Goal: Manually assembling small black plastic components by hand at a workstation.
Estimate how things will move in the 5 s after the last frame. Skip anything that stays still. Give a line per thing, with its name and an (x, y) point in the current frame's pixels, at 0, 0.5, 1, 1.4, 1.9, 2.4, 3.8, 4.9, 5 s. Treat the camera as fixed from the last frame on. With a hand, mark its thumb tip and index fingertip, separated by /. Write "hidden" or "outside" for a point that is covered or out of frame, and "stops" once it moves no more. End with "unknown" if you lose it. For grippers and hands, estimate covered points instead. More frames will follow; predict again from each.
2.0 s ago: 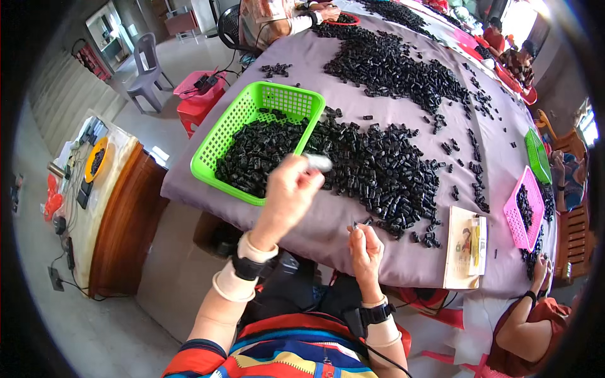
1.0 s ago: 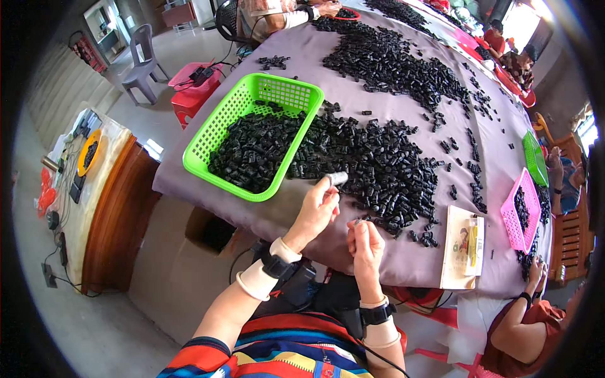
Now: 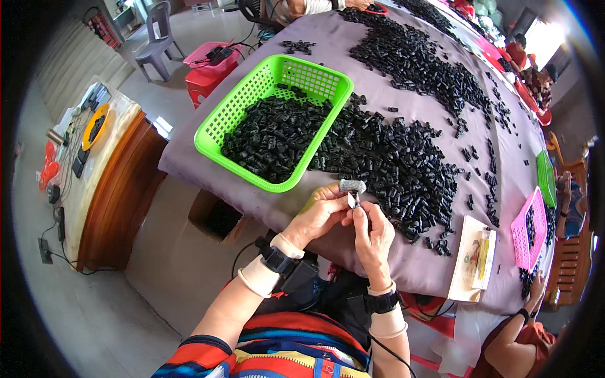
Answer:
small metal blade: (353, 201) (363, 202) (365, 201) (359, 202) (352, 204) stops
right hand: (356, 211)/(358, 208) (367, 211)/(366, 210) (369, 210)/(367, 210) (365, 213)/(365, 212) (358, 214)/(362, 212) stops

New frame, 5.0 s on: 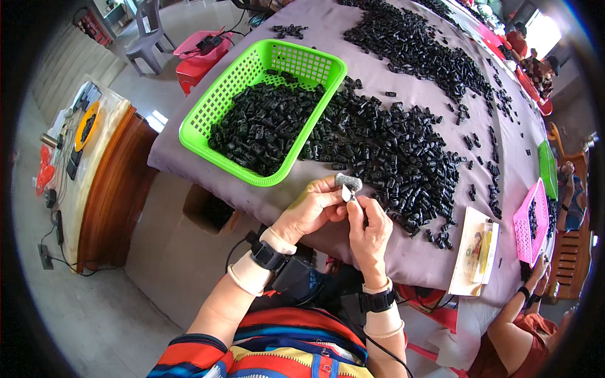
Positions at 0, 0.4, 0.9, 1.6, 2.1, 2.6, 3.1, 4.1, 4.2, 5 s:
small metal blade: (347, 194) (374, 189) (373, 196) (371, 194) (369, 194) (368, 193) (349, 199) (345, 197) stops
left hand: (347, 190)/(357, 184) (345, 190)/(354, 183) (292, 118)/(288, 97) (358, 176)/(360, 165) (352, 188)/(363, 174) (356, 190)/(361, 181) (346, 190)/(354, 180) (346, 191)/(357, 185) stops
right hand: (352, 204)/(356, 202) (378, 198)/(367, 203) (377, 205)/(367, 204) (376, 205)/(367, 203) (375, 205)/(366, 202) (373, 205)/(366, 202) (355, 210)/(359, 207) (352, 207)/(356, 202) stops

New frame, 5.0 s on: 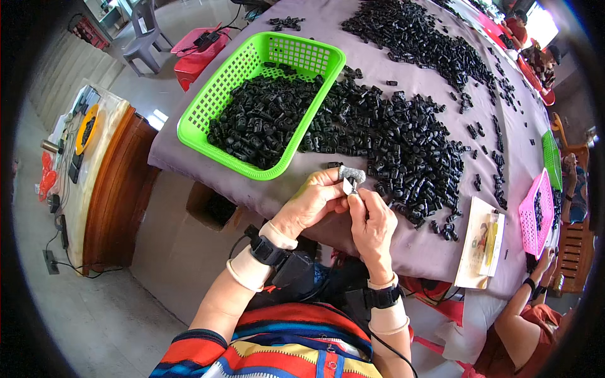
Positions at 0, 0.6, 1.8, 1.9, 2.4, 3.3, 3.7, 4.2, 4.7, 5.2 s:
small metal blade: (348, 187) (348, 187) (346, 185) (346, 185) (346, 186) (346, 190) (357, 186) (364, 184) (366, 183) (373, 179)
right hand: (353, 199)/(358, 194) (356, 197)/(359, 195) (351, 196)/(357, 194) (351, 196)/(358, 193) (350, 196)/(357, 194) (351, 200)/(357, 197) (360, 197)/(364, 197) (368, 196)/(369, 196) (370, 195)/(370, 196) (375, 193)/(373, 193)

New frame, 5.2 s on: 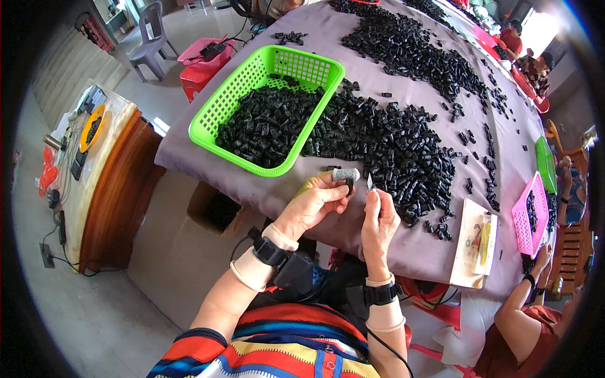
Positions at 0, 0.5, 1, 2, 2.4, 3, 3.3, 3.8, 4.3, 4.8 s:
small metal blade: (370, 182) (371, 184) (369, 186) (359, 190) (344, 195) stops
small black plastic part: (349, 186) (271, 104) hidden hidden hidden hidden hidden hidden hidden hidden
small black plastic part: (334, 167) (334, 167) (337, 168) (344, 189) stops
left hand: (346, 188)/(353, 178) (283, 113)/(277, 94) (330, 170)/(338, 161) (342, 183)/(351, 179) (341, 185)/(352, 182) stops
right hand: (371, 195)/(369, 196) (373, 195)/(369, 197) (371, 197)/(369, 197) (364, 200)/(365, 200) (350, 204)/(355, 201) stops

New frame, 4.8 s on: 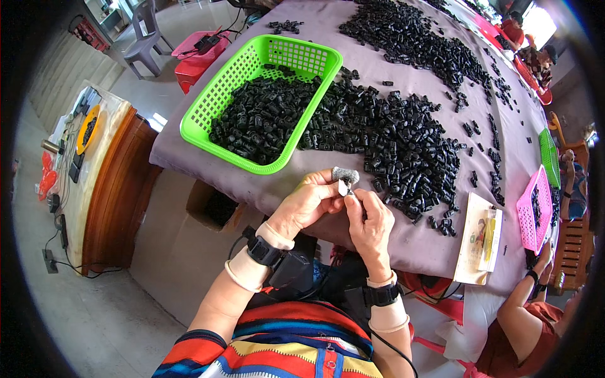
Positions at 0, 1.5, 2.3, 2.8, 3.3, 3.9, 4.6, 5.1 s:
small metal blade: (343, 188) (354, 184) (381, 182) (384, 182) (372, 181) (343, 191) (354, 191) (352, 194)
left hand: (343, 182)/(353, 178) (344, 180)/(354, 178) (340, 146)/(344, 136) (375, 161)/(379, 150) (349, 186)/(357, 179) (341, 183)/(352, 176) (347, 185)/(354, 179) (347, 187)/(353, 177)
right hand: (349, 199)/(354, 195) (360, 195)/(363, 194) (380, 193)/(372, 193) (384, 193)/(374, 193) (373, 194)/(369, 193) (351, 201)/(354, 199) stops

